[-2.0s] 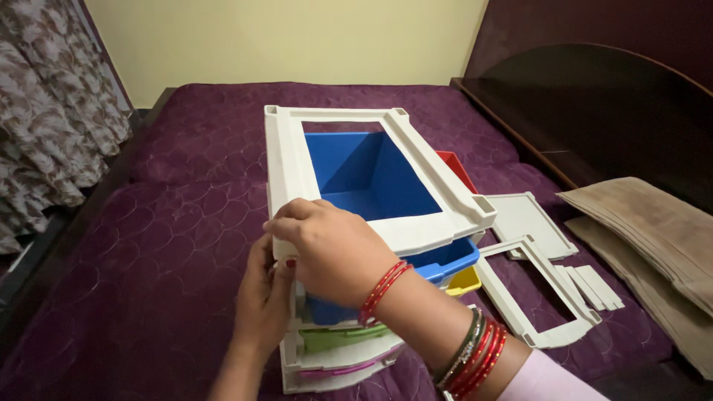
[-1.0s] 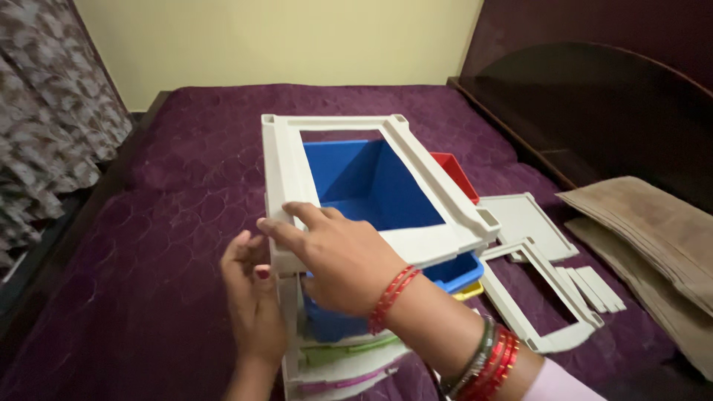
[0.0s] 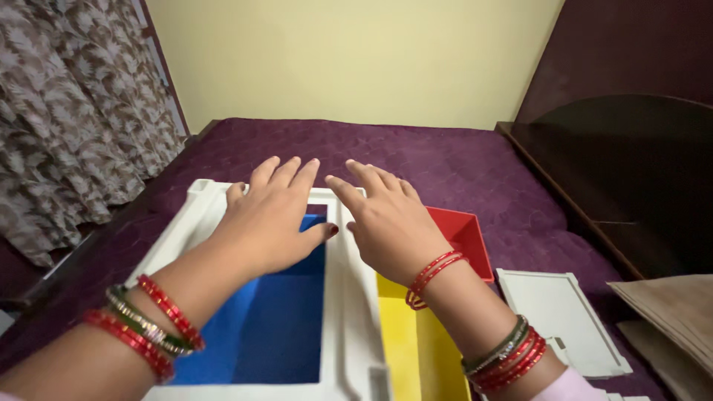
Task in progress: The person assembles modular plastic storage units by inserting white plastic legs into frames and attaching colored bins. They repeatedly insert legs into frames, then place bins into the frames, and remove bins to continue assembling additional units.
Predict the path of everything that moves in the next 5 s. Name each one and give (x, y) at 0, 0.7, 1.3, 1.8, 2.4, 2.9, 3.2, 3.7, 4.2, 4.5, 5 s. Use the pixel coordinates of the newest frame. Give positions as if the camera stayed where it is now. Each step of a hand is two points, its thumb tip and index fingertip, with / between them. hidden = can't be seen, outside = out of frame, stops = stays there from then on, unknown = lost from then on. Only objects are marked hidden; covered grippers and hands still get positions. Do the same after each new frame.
white plastic frame: (262, 295) (240, 274) (234, 271) (237, 263) (242, 281) (242, 281) (255, 292) (267, 285) (262, 277) (241, 261) (232, 310)
left hand: (330, 232)/(312, 158) (354, 228)/(341, 192) (359, 208)/(330, 203) (360, 193)/(335, 194) (309, 179)/(276, 130) (191, 188)/(197, 140) (185, 216)/(200, 166) (206, 222)/(217, 194) (203, 219)/(212, 195) (201, 222)/(208, 198) (157, 224)/(147, 154)
right hand: (352, 226)/(331, 176) (358, 237)/(360, 183) (333, 224)/(337, 207) (340, 222)/(342, 199) (308, 167)/(295, 134) (192, 200)/(196, 153) (169, 222)/(199, 164) (164, 239)/(194, 189) (166, 234)/(185, 190) (146, 201)/(176, 152) (137, 242)/(172, 168)

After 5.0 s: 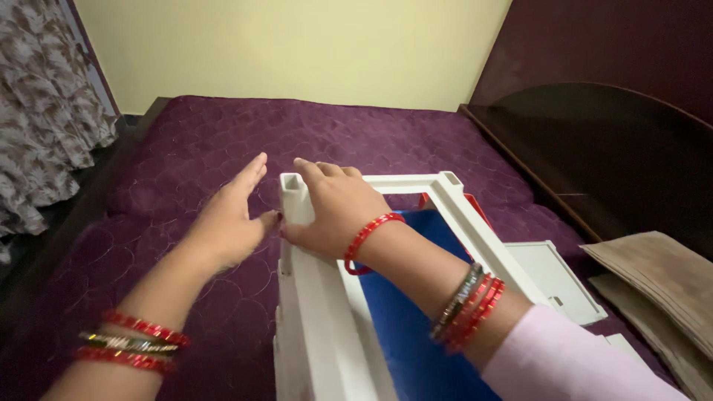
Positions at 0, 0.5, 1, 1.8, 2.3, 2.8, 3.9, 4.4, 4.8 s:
white plastic frame: (418, 284) (413, 282) (416, 279) (496, 254) outside outside (622, 243) (554, 225) (558, 235)
left hand: (281, 216)/(265, 145) (357, 326)/(334, 246) outside/(387, 356) outside/(459, 351) outside outside (644, 346)/(621, 298) (573, 298)/(560, 267) (573, 300)/(563, 270)
right hand: (286, 233)/(302, 158) (374, 338)/(361, 213) outside/(415, 336) outside/(463, 357) outside outside (668, 345)/(636, 300) (588, 298)/(566, 267) (588, 301)/(568, 273)

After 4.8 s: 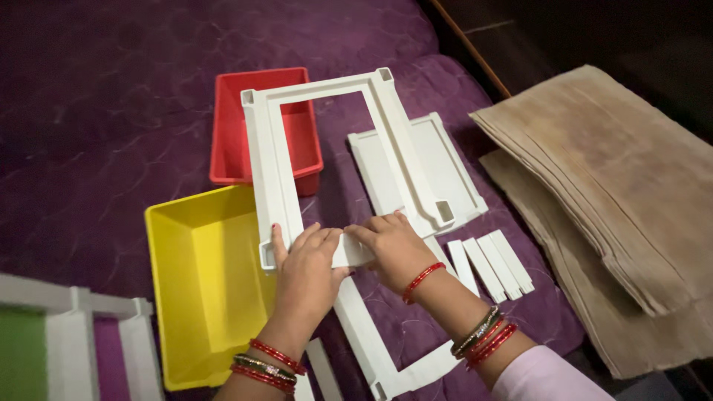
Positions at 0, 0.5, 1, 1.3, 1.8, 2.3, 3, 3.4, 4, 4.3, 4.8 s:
white plastic frame: (341, 164) (355, 163) (276, 159) (241, 180) (232, 179) stops
left hand: (346, 273)/(339, 226) (360, 274)/(354, 229) (296, 270)/(284, 226) (260, 274)/(246, 237) (252, 270)/(243, 236) (242, 277)/(238, 237) (222, 306)/(190, 258) outside unknown
right hand: (372, 267)/(348, 228) (387, 264)/(362, 230) (325, 254)/(293, 225) (280, 266)/(258, 235) (274, 253)/(252, 233) (276, 260)/(246, 231) (236, 297)/(187, 261) outside unknown

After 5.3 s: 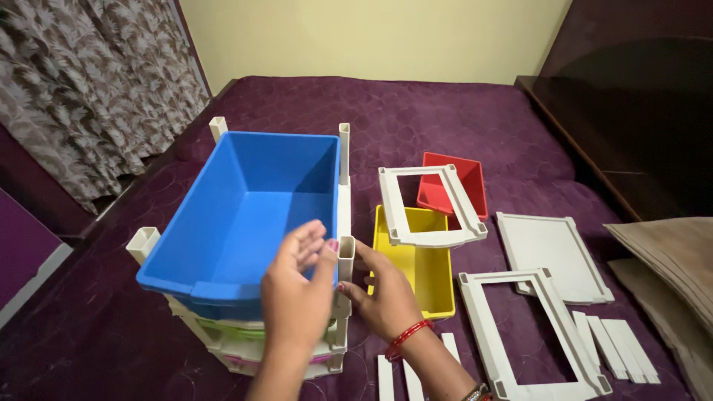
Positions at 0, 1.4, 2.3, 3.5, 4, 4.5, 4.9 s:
blue plastic bin: (256, 217) (265, 222) (228, 296) outside outside (118, 188) (179, 152)
left hand: (331, 244)/(317, 225) (265, 304)/(284, 293) outside outside outside (25, 235)/(38, 196) (110, 197)/(111, 154)
right hand: (339, 288)/(347, 240) (315, 328)/(297, 281) outside outside outside (68, 228)/(62, 220) (148, 178)/(141, 168)

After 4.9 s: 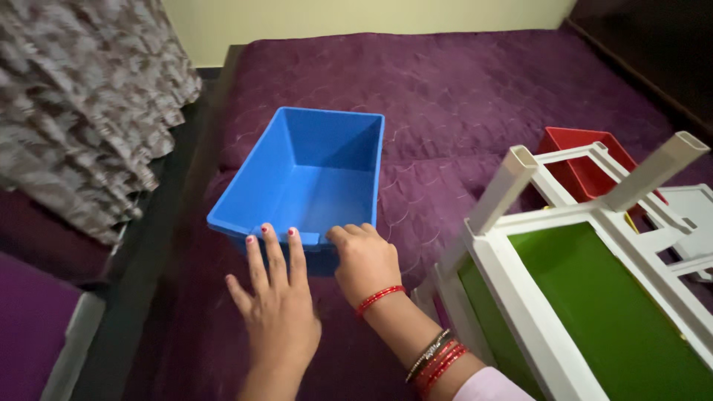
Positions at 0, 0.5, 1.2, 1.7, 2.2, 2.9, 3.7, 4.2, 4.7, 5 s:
blue plastic bin: (310, 184) (330, 149) (325, 164) stops
left hand: (300, 296)/(291, 227) (316, 220)/(315, 171) (323, 206)/(328, 171) (337, 185)/(330, 139) (352, 240)/(343, 161) outside outside outside outside outside
right hand: (345, 253)/(331, 238) (347, 185)/(341, 177) (356, 187)/(351, 167) (351, 181)/(351, 147) (363, 244)/(362, 184) outside outside outside outside outside

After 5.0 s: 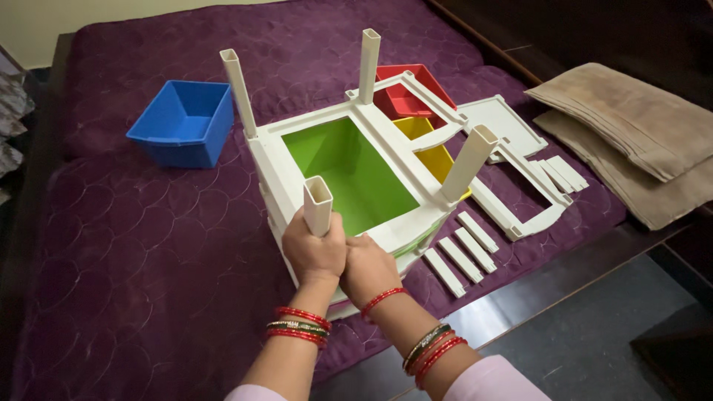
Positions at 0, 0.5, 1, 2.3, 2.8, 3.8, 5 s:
white plastic leg: (317, 216) (326, 217) (331, 221) (214, 244) (178, 296) (223, 332) (197, 343)
left hand: (333, 212)/(325, 213) (344, 211)/(335, 217) (346, 212)/(336, 220) (224, 219)/(244, 225) (177, 317)/(180, 296) (216, 354)/(213, 335) (273, 270)/(277, 243)
right hand: (339, 266)/(338, 259) (340, 267)/(337, 258) (345, 267)/(344, 261) (245, 265)/(234, 260) (192, 313)/(198, 308) (236, 349)/(237, 338) (293, 263)/(289, 241)

